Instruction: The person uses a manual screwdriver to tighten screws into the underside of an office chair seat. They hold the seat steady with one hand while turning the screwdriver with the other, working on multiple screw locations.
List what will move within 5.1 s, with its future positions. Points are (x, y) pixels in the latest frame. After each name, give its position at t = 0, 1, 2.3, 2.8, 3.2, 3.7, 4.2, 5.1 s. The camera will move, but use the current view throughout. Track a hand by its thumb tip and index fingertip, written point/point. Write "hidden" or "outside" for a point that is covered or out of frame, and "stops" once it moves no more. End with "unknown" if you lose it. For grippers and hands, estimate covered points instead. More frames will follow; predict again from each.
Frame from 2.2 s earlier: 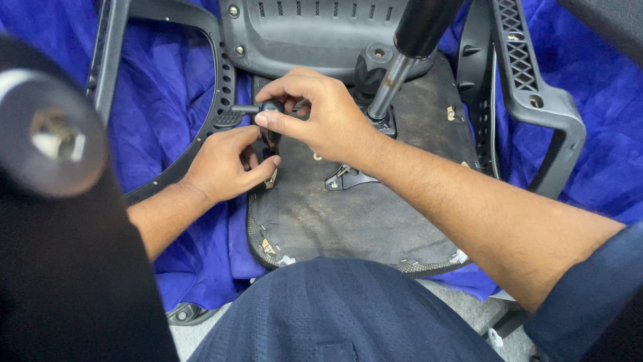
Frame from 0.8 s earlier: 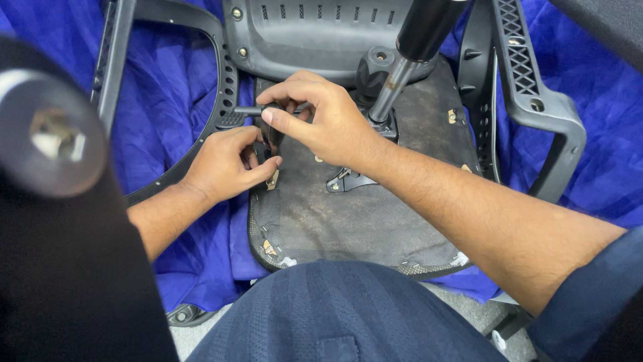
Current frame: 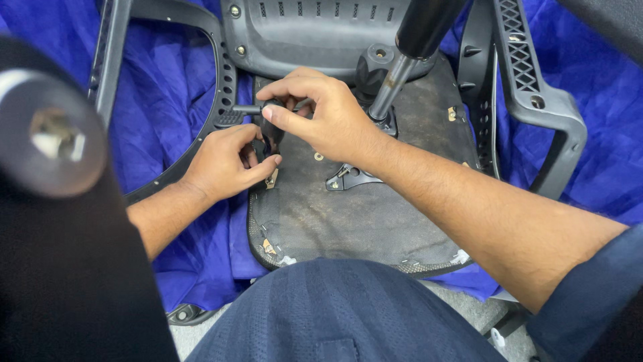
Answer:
left hand: (275, 162)/(258, 145) (272, 159)/(263, 147) (276, 169)/(262, 150) (268, 185)/(268, 177) (270, 185)/(268, 177) (271, 187)/(267, 179) (270, 186)/(265, 179) (270, 187)/(262, 179)
right hand: (270, 115)/(264, 98) (271, 115)/(264, 85) (273, 119)/(266, 94) (284, 117)/(263, 95) (272, 113)/(261, 95) stops

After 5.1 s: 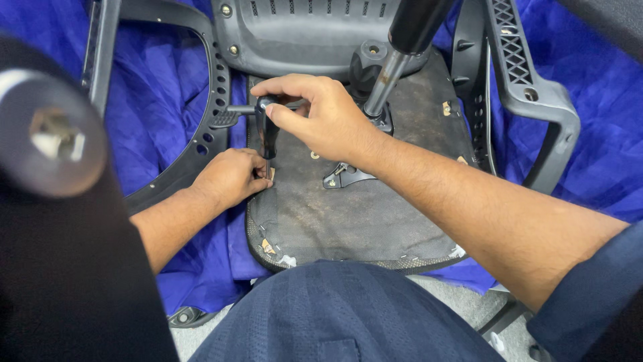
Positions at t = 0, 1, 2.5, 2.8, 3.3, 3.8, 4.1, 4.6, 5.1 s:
left hand: (269, 185)/(260, 178) (270, 186)/(262, 168) (268, 198)/(266, 165) (266, 198)/(263, 165) (267, 200)/(265, 166) (265, 200)/(263, 165) (265, 200)/(265, 171) stops
right hand: (268, 110)/(254, 89) (268, 110)/(255, 93) (272, 100)/(257, 89) (260, 110)/(252, 94) (262, 114)/(250, 100) (268, 119)/(255, 108) (269, 116)/(258, 103) (271, 110)/(256, 96) (268, 103)/(253, 91)

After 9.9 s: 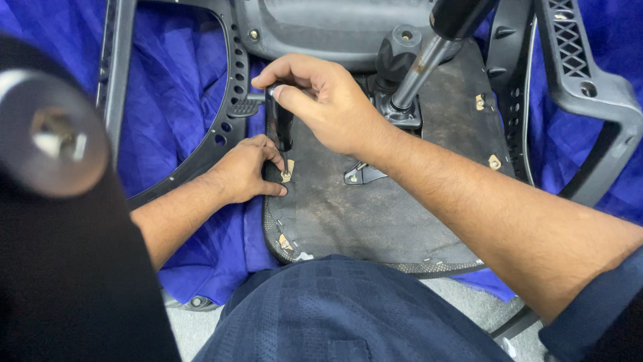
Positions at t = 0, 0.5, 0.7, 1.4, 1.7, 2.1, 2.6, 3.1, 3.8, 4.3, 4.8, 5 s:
right hand: (278, 94)/(259, 84) (273, 99)/(258, 75) (279, 96)/(260, 82) (279, 94)/(261, 81) (271, 99)/(261, 86) (276, 101)/(261, 86) (294, 103)/(268, 100) (272, 102)/(254, 84) (293, 104)/(261, 95) (278, 102)/(260, 83) (269, 104)/(261, 93) (274, 102)/(258, 82)

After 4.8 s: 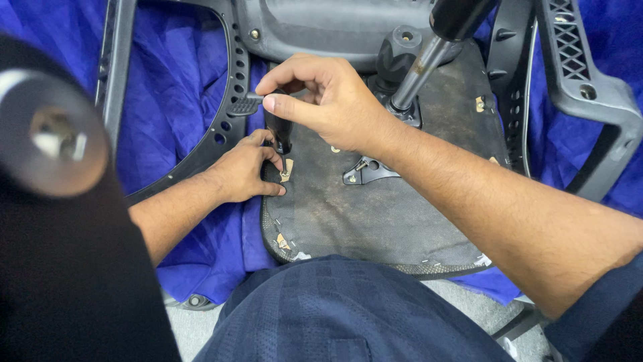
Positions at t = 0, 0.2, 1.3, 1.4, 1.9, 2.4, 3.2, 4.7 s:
right hand: (270, 103)/(262, 92) (275, 102)/(259, 81) (278, 104)/(259, 89) (271, 109)/(259, 95) (278, 105)/(254, 92) (285, 106)/(256, 98) (268, 119)/(252, 104) (274, 114)/(258, 97)

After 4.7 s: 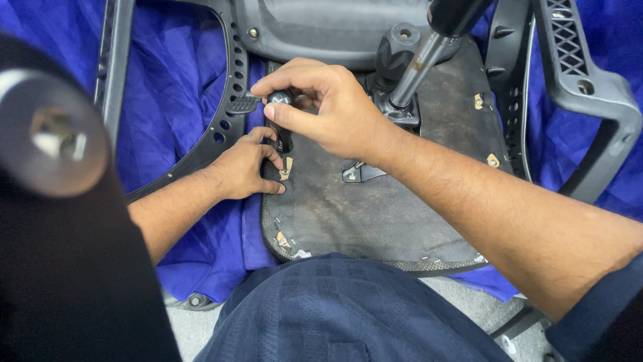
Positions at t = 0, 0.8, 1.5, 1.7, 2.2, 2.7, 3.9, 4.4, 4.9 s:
left hand: (281, 194)/(277, 171) (282, 190)/(280, 168) (280, 179)/(284, 165) stops
right hand: (274, 112)/(258, 94) (291, 110)/(257, 87) (272, 104)/(259, 83) (270, 105)/(253, 82) (268, 108)/(253, 92) (277, 106)/(256, 86) (272, 104)/(258, 90) (264, 108)/(253, 88) (283, 99)/(264, 78)

